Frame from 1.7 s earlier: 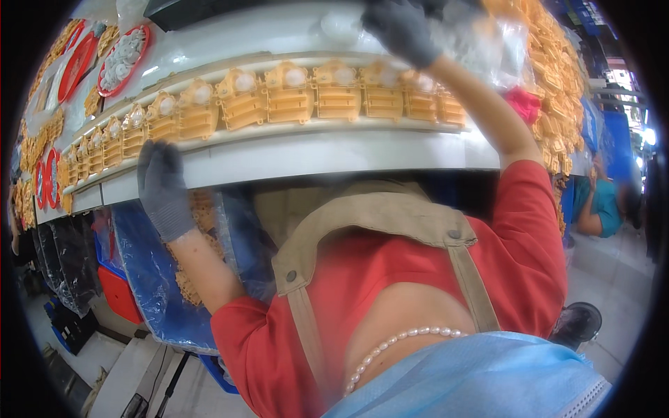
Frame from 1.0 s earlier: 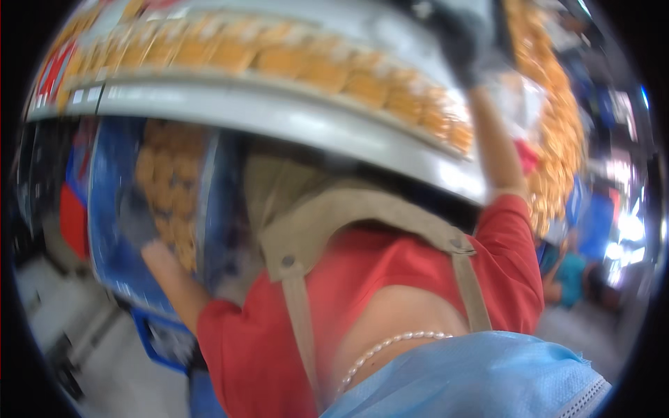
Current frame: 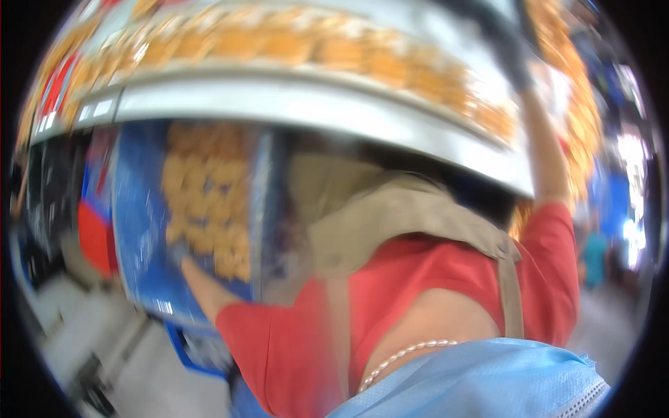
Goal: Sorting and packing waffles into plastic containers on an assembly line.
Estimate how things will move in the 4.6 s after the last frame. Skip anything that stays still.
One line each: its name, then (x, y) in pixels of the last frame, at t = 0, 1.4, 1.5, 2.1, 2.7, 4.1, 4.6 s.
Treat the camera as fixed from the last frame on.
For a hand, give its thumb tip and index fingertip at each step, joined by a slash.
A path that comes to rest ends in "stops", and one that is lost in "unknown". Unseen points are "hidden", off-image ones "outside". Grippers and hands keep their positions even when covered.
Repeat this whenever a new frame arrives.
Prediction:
orange ribbed plastic gearbox housing: hidden (193, 226) (211, 223) (539, 142) (528, 129) (567, 47) (535, 26)
white plastic gear: hidden (549, 46) (556, 53) (556, 124) (535, 113) (566, 34) (536, 17)
left hand: (178, 236)/(174, 230) (183, 236)/(182, 213) (204, 229)/(204, 203) (541, 154)/(534, 123) (530, 148)/(517, 101) (567, 40)/(558, 30) (536, 20)/(528, 16)
right hand: (484, 33)/(483, 24) (556, 64)/(549, 63) (562, 68)/(557, 68) (557, 143)/(559, 133) (548, 124)/(533, 117) (535, 13)/(537, 16) (553, 7)/(556, 12)

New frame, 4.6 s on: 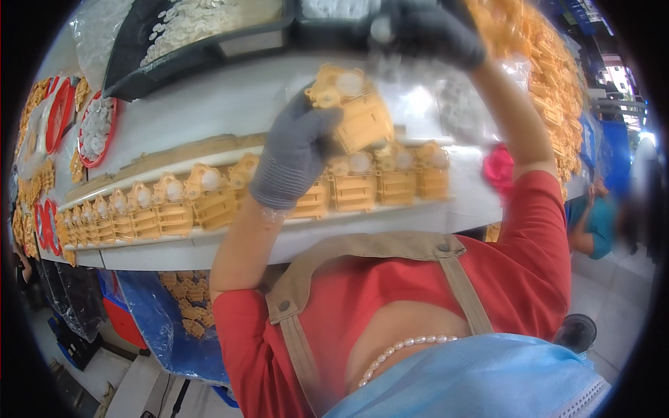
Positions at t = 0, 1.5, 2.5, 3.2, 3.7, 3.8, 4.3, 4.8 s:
orange ribbed plastic gearbox housing: (352, 108) (304, 114) (255, 113) (239, 126) (323, 182) (344, 205) (417, 239) (488, 256)
white plastic gear: (350, 84) hidden (251, 86) (234, 101) hidden hidden hidden hidden
white plastic gear: (382, 30) (302, 82) (235, 85) (219, 98) hidden hidden hidden hidden
left hand: (339, 109)/(344, 84) (314, 128)/(294, 85) (252, 122)/(252, 92) (226, 130)/(236, 102) (308, 177)/(315, 156) (335, 200)/(341, 170) (419, 236)/(415, 210) (490, 253)/(491, 235)
right hand: (388, 19)/(399, 20) (315, 86)/(310, 65) (223, 11)/(217, 8) (222, 18)/(220, 14) (318, 132)/(309, 115) (344, 155)/(336, 138) (430, 215)/(429, 205) (556, 233)/(566, 221)

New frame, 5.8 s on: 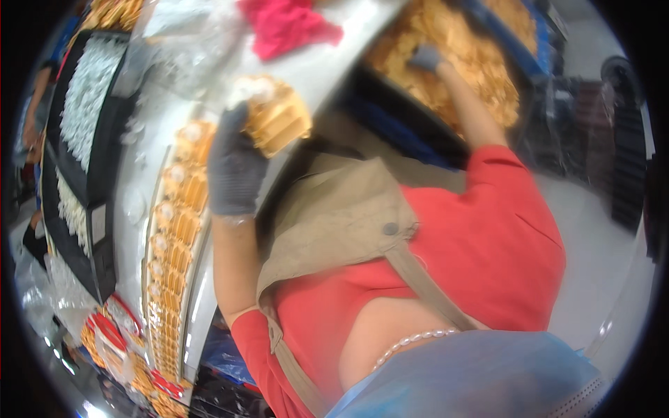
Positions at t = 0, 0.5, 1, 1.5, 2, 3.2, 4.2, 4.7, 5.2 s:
orange ribbed plastic gearbox housing: (272, 113) (235, 141) (245, 148) (224, 169) (219, 155) (213, 156) (180, 177) (157, 191) (160, 207)
orange plastic gearbox cover: hidden hidden (337, 74) (229, 164) (219, 148) (212, 150) (178, 174) (159, 191) (165, 214)
white plastic gear: (246, 90) (209, 120) hidden hidden hidden hidden hidden hidden hidden
small cream plastic gear: (237, 98) (203, 129) hidden hidden hidden hidden hidden hidden hidden
left hand: (239, 110)/(255, 92) (203, 147)/(220, 114) (207, 144)/(234, 115) (191, 167)/(222, 124) (199, 150)/(212, 122) (197, 157)/(199, 124) (203, 173)/(170, 155) (149, 206)/(123, 179) (158, 231)/(135, 189)
right hand: (409, 62)/(416, 57) (414, 56)/(420, 57) (341, 27)/(324, 16) (193, 141)/(186, 127) (242, 167)/(181, 112) (190, 100)/(196, 103) (131, 132)/(161, 140) (146, 134)/(157, 144) (182, 229)/(159, 168)

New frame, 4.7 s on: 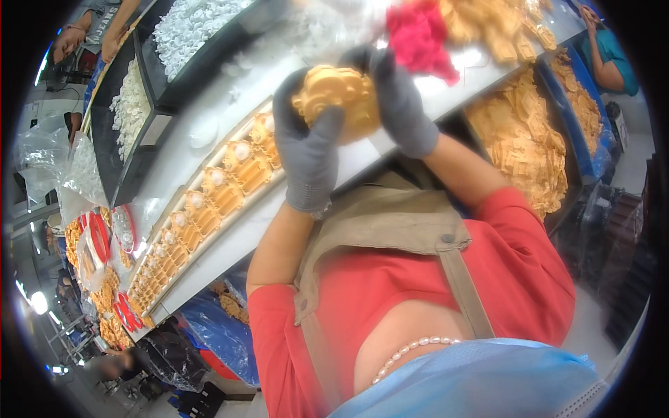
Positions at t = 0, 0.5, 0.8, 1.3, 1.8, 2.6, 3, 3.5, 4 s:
orange ribbed plastic gearbox housing: (337, 102) (340, 116) (354, 121) (348, 120) (346, 122) (339, 120) (342, 120) (343, 113) (329, 108)
orange plastic gearbox cover: (339, 103) (341, 124) (354, 130) (348, 129) (346, 131) (339, 128) (343, 128) (346, 119) (335, 106)
left hand: (331, 107)/(300, 72) (336, 131)/(307, 88) (349, 141)/(326, 95) (336, 132)/(322, 97) (319, 132)/(315, 98) (290, 124)/(311, 97) (295, 122)/(316, 94) (300, 110)/(319, 86) (280, 105)/(320, 82)
right hand: (381, 52)/(345, 69) (367, 143)/(347, 86) (357, 164)/(363, 106) (354, 156)/(356, 107) (351, 152)/(349, 106) (341, 146)/(352, 107) (343, 148)/(349, 106) (350, 126)/(354, 101) (360, 111)/(372, 89)

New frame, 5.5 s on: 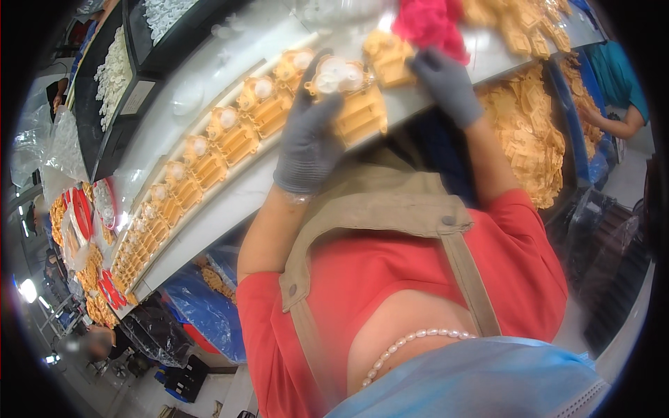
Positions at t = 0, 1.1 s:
orange ribbed plastic gearbox housing: (348, 97) (322, 91)
orange plastic gearbox cover: (390, 57) (339, 69)
left hand: (334, 95)/(329, 61) (328, 105)/(305, 59)
right hand: (411, 62)/(418, 64) (328, 73)/(308, 52)

